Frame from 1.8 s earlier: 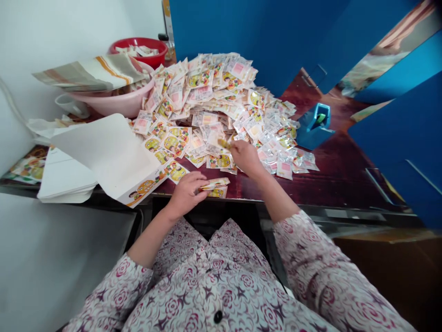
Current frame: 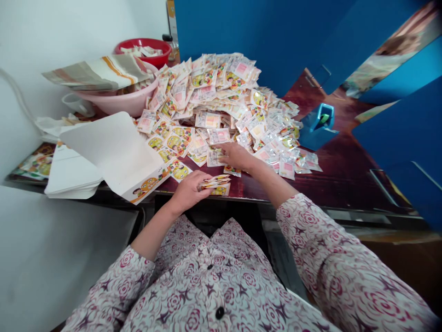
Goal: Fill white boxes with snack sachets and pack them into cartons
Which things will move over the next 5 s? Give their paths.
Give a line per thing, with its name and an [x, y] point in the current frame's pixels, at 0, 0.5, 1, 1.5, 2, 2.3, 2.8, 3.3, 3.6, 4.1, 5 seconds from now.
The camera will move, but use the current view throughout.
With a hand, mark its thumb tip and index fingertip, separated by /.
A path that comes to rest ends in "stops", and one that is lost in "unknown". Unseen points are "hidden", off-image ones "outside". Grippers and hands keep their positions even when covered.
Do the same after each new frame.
left hand: [209, 188]/[213, 181] [210, 188]/[215, 182] [209, 187]/[213, 177] [211, 188]/[212, 183] [211, 189]/[212, 171] [212, 190]/[212, 173] [214, 187]/[218, 168] [216, 189]/[218, 168] stops
right hand: [222, 157]/[214, 150] [218, 148]/[213, 151] [219, 146]/[216, 139] [215, 167]/[211, 173] [233, 160]/[230, 162] [221, 156]/[217, 146] [242, 161]/[236, 160] [260, 163]/[255, 162] [273, 145]/[267, 142] [269, 153]/[261, 149] [271, 152]/[270, 146]

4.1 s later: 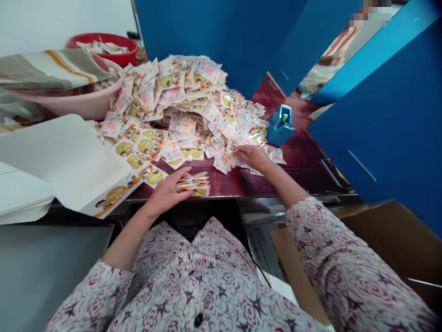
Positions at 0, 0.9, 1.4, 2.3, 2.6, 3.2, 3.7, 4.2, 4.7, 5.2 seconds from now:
left hand: [192, 191]/[192, 169] [192, 191]/[190, 168] [193, 192]/[192, 173] [192, 189]/[194, 174] [191, 190]/[193, 173] [192, 190]/[192, 170] [192, 192]/[192, 169] [193, 190]/[191, 161] [193, 191]/[189, 161] [192, 189]/[182, 159]
right hand: [241, 151]/[234, 148] [242, 150]/[241, 144] [233, 151]/[231, 142] [253, 169]/[240, 165] [256, 171]/[254, 171] [239, 159]/[236, 157] [194, 162]/[193, 165] [213, 158]/[205, 157] [211, 153]/[210, 153] [189, 197]/[178, 172]

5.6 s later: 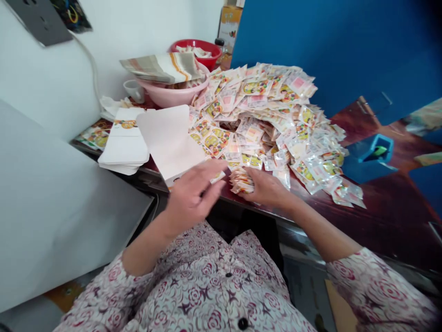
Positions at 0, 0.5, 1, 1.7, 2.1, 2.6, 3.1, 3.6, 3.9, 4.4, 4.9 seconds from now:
white cardboard snack box: [178, 155] [171, 156] [167, 155] [171, 153] [166, 154] [167, 152] [177, 150] stops
stack of snack sachets: [241, 181] [183, 132] [177, 149] [179, 162] stops
stack of snack sachets: hidden hidden hidden hidden hidden hidden hidden hidden hidden [249, 176] [238, 187]
left hand: [217, 183]/[227, 163] [163, 143]/[165, 139] [157, 148]/[155, 137] [159, 146]/[159, 140] [147, 146]/[145, 137] [150, 142]/[144, 132] unknown
right hand: [240, 192]/[240, 173] [167, 149]/[174, 134] [165, 155]/[178, 144] [166, 162]/[173, 155] [202, 130]/[199, 125] [215, 164]/[211, 156] [264, 179]/[264, 172] [277, 190]/[274, 187] [265, 176]/[268, 168] [262, 181]/[260, 178] [239, 191]/[233, 177]

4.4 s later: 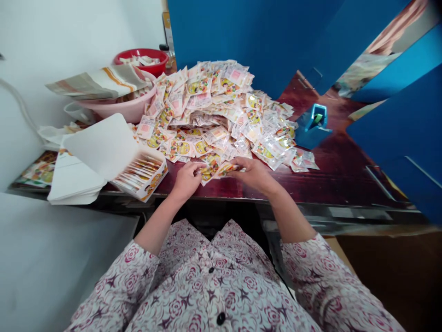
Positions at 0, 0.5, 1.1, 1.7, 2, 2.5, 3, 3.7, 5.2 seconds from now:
stack of snack sachets: [213, 171] [205, 184] [210, 191] [210, 184] stops
left hand: [199, 174]/[206, 166] [206, 187]/[208, 169] [200, 191]/[204, 189] [199, 188]/[204, 188] [198, 186]/[202, 173] [199, 187]/[204, 183] [199, 187]/[205, 182] [201, 186]/[202, 174] [201, 188]/[204, 176]
right hand: [225, 172]/[223, 169] [208, 187]/[199, 176] [206, 170]/[207, 169] [213, 151]/[204, 150] [218, 134]/[213, 134] [219, 150]/[209, 147] [219, 152]/[220, 151] [207, 150]/[205, 145] [210, 159]/[207, 162]

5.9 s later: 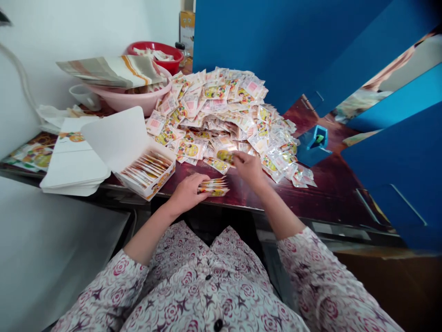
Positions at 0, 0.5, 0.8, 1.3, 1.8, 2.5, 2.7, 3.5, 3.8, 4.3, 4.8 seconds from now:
left hand: [208, 192]/[210, 182] [208, 192]/[211, 172] [207, 193]/[209, 177] [208, 194]/[209, 172] [208, 193]/[208, 176] [208, 192]/[211, 177] [208, 192]/[209, 175] [209, 192]/[210, 168] [210, 193]/[211, 168] [209, 191]/[202, 159] [209, 191]/[208, 161]
right hand: [235, 157]/[228, 154] [226, 149]/[217, 141] [224, 139]/[218, 137] [207, 170]/[212, 180] [190, 148]/[190, 150] [205, 151]/[191, 147] [199, 154]/[191, 154] [222, 156]/[221, 148] [232, 157]/[224, 146] [211, 169]/[214, 177] [228, 146]/[224, 143]

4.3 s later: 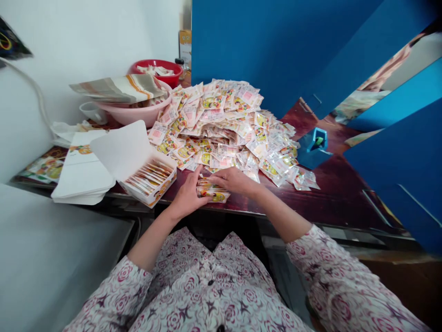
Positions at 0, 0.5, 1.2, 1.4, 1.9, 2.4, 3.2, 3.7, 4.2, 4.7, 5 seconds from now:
white cardboard snack box: [142, 172] [142, 172] [142, 172] [142, 172] [142, 172] [142, 172] [142, 172] [142, 172] [163, 172] [166, 169] [175, 172]
stack of snack sachets: [213, 190] [214, 189] [215, 190] [214, 190] [215, 190] [215, 189] [205, 188] [207, 164] [171, 163] [175, 167] [179, 176]
left hand: [210, 197]/[202, 165] [210, 196]/[208, 167] [210, 198]/[205, 167] [210, 198]/[207, 167] [211, 199]/[206, 167] [211, 199]/[206, 167] [209, 199]/[203, 168] [114, 177]/[92, 161] [154, 169]/[159, 157] [156, 166]/[160, 158] [158, 162]/[168, 163]
right hand: [211, 175]/[214, 183] [228, 152]/[223, 149] [212, 168]/[216, 179] [222, 149]/[220, 151] [223, 153]/[219, 152] [221, 164]/[216, 155] [209, 202]/[206, 182] [198, 173]/[198, 163] [169, 171]/[175, 157] [175, 165]/[175, 161] [176, 169]/[182, 169]

